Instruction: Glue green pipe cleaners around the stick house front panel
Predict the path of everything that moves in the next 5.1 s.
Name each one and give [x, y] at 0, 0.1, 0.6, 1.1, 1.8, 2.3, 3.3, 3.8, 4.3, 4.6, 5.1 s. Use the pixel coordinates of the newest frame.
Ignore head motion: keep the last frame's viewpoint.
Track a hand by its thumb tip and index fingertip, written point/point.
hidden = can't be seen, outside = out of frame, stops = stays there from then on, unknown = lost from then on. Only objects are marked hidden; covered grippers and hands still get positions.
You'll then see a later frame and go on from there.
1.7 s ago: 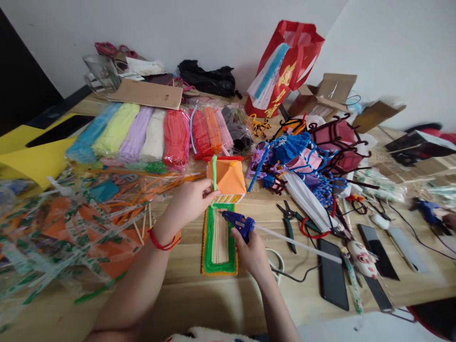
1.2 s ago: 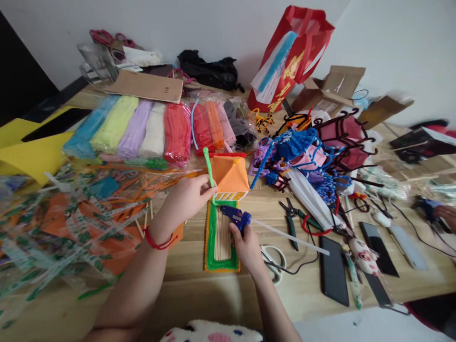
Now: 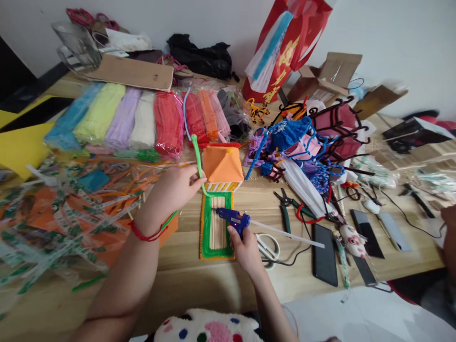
blue hot glue gun: [235, 219] [236, 221] [236, 225] [239, 230] [239, 235] [238, 238] [241, 246] [240, 250] [243, 253] [246, 255] [267, 208]
green pipe cleaner: [199, 166] [199, 165] [199, 165] [200, 164] [201, 166] [202, 167] [206, 168] [207, 166] [208, 169] [210, 174] [207, 220]
left hand: [205, 180]/[202, 181] [205, 180]/[202, 181] [206, 181]/[201, 182] [206, 181]/[201, 183] [207, 183]/[202, 183] [208, 184]/[202, 185] [211, 185]/[205, 187] [211, 186]/[203, 188] [212, 188]/[206, 188] [212, 192]/[205, 191] [206, 215]/[212, 215]
right hand: [230, 227]/[230, 229] [232, 229]/[231, 232] [232, 233]/[231, 232] [235, 238]/[233, 235] [235, 244]/[234, 242] [234, 247]/[234, 244] [238, 255]/[236, 258] [239, 259]/[237, 264] [241, 263]/[245, 273] [245, 265]/[245, 265] [272, 221]/[270, 204]

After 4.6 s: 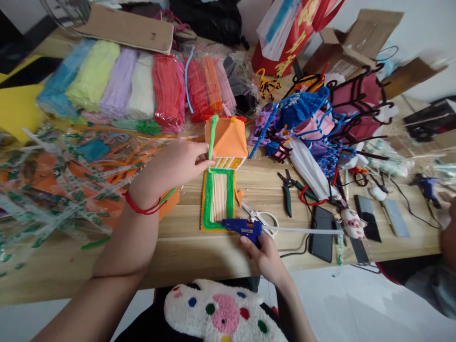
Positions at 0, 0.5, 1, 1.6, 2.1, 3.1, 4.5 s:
blue hot glue gun: [244, 228] [268, 186] [264, 183] stops
green pipe cleaner: [212, 144] [207, 192] [217, 227] [217, 220] [213, 222] [209, 217] [209, 218]
left hand: [213, 163]/[205, 163] [206, 186]/[212, 187] [211, 212]/[218, 212] [211, 216]/[216, 214] [223, 221]/[219, 225] [216, 239]/[216, 241] [211, 242]/[210, 243]
right hand: [243, 237]/[242, 238] [272, 199]/[272, 182] [268, 192]/[266, 179] [218, 174]/[218, 176] [218, 173]/[218, 174] [218, 173]/[218, 175] [215, 179]/[220, 183]

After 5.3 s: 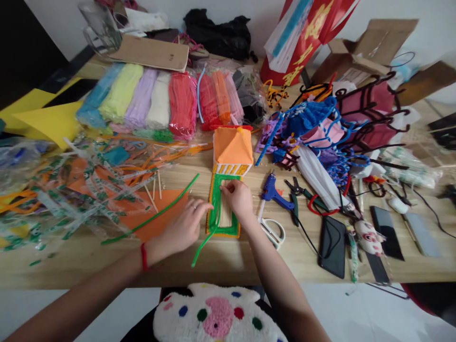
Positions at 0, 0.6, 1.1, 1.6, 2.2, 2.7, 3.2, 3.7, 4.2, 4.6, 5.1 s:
green pipe cleaner: [213, 231] [212, 233] [212, 233] [210, 231] [210, 232] [211, 231] [210, 232] [211, 231] [211, 230] [212, 231] [222, 226]
left hand: [196, 220]/[213, 211] [209, 194]/[223, 189] [210, 194]/[222, 190] [212, 194]/[222, 190] [219, 192]/[221, 190] [220, 195]/[221, 191] [220, 197]/[222, 191] [218, 199]/[222, 199] [216, 200]/[222, 199] [216, 200]/[222, 199] [220, 200]/[221, 200]
right hand: [223, 188]/[227, 192] [223, 190]/[227, 195] [224, 190]/[227, 196] [222, 193]/[226, 198] [223, 195]/[226, 199] [224, 197]/[228, 202] [229, 200]/[228, 203] [235, 208]/[227, 203] [223, 228]/[216, 216] [215, 235]/[211, 233] [227, 232]/[223, 232]

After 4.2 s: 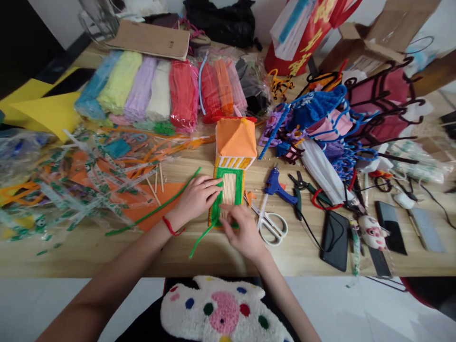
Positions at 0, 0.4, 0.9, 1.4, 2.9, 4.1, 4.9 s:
green pipe cleaner: [213, 223] [214, 224] [224, 219] [220, 221] [219, 222] [219, 224] [221, 227]
left hand: [218, 194]/[224, 192] [218, 194]/[224, 192] [223, 193]/[223, 194] [222, 194]/[221, 193] [221, 197]/[219, 178] [218, 204]/[214, 180] [217, 205]/[213, 184]
right hand: [225, 221]/[219, 209] [218, 228]/[213, 226] [230, 225]/[225, 225] [227, 227]/[220, 228] [225, 229]/[218, 228] [222, 229]/[217, 229] [221, 231]/[218, 231]

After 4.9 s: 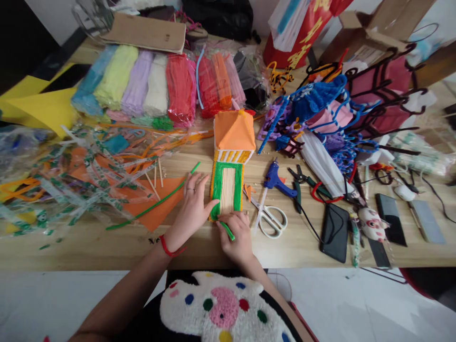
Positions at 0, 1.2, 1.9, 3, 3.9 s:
left hand: [216, 199]/[211, 177] [214, 216]/[221, 213] [209, 219]/[223, 214] [224, 221]/[226, 201] [208, 200]/[215, 183]
right hand: [220, 225]/[217, 224] [221, 223]/[218, 223] [226, 218]/[225, 218] [275, 190]/[275, 173] [273, 189]/[274, 173]

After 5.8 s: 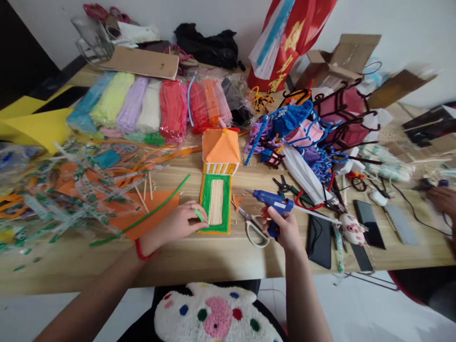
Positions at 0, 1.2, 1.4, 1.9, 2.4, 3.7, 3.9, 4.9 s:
blue hot glue gun: [275, 203] [234, 220] [235, 220] [239, 220] [245, 219] [262, 198] stops
green pipe cleaner: [204, 219] [202, 208] [202, 208] [202, 208] [202, 208] [204, 215] [206, 214] [213, 221]
left hand: [208, 225]/[207, 226] [206, 213]/[196, 220] [206, 213]/[196, 219] [206, 213]/[197, 219] [206, 213]/[197, 219] [206, 224]/[203, 225] [205, 222]/[206, 224] [208, 217]/[202, 215]
right hand: [268, 210]/[263, 213] [230, 228]/[234, 232] [231, 228]/[234, 231] [234, 229]/[237, 232] [240, 228]/[242, 231] [266, 207]/[270, 192] [267, 209]/[273, 192] [226, 216]/[228, 218]

